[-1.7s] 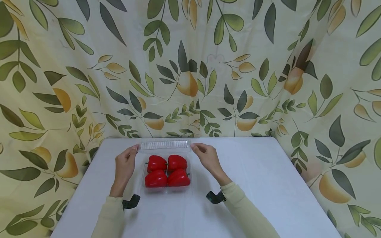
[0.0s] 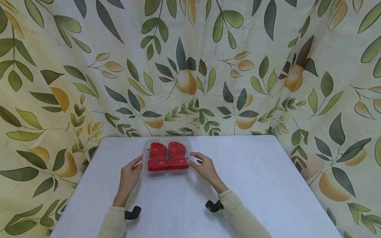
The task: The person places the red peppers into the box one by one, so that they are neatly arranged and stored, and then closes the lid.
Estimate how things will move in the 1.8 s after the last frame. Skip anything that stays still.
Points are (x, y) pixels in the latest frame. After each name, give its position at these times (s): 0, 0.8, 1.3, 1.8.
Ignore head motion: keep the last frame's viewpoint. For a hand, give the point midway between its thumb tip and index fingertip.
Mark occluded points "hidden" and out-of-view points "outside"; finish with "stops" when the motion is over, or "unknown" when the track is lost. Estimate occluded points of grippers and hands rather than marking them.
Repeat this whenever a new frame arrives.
left hand: (149, 159) (150, 165) stops

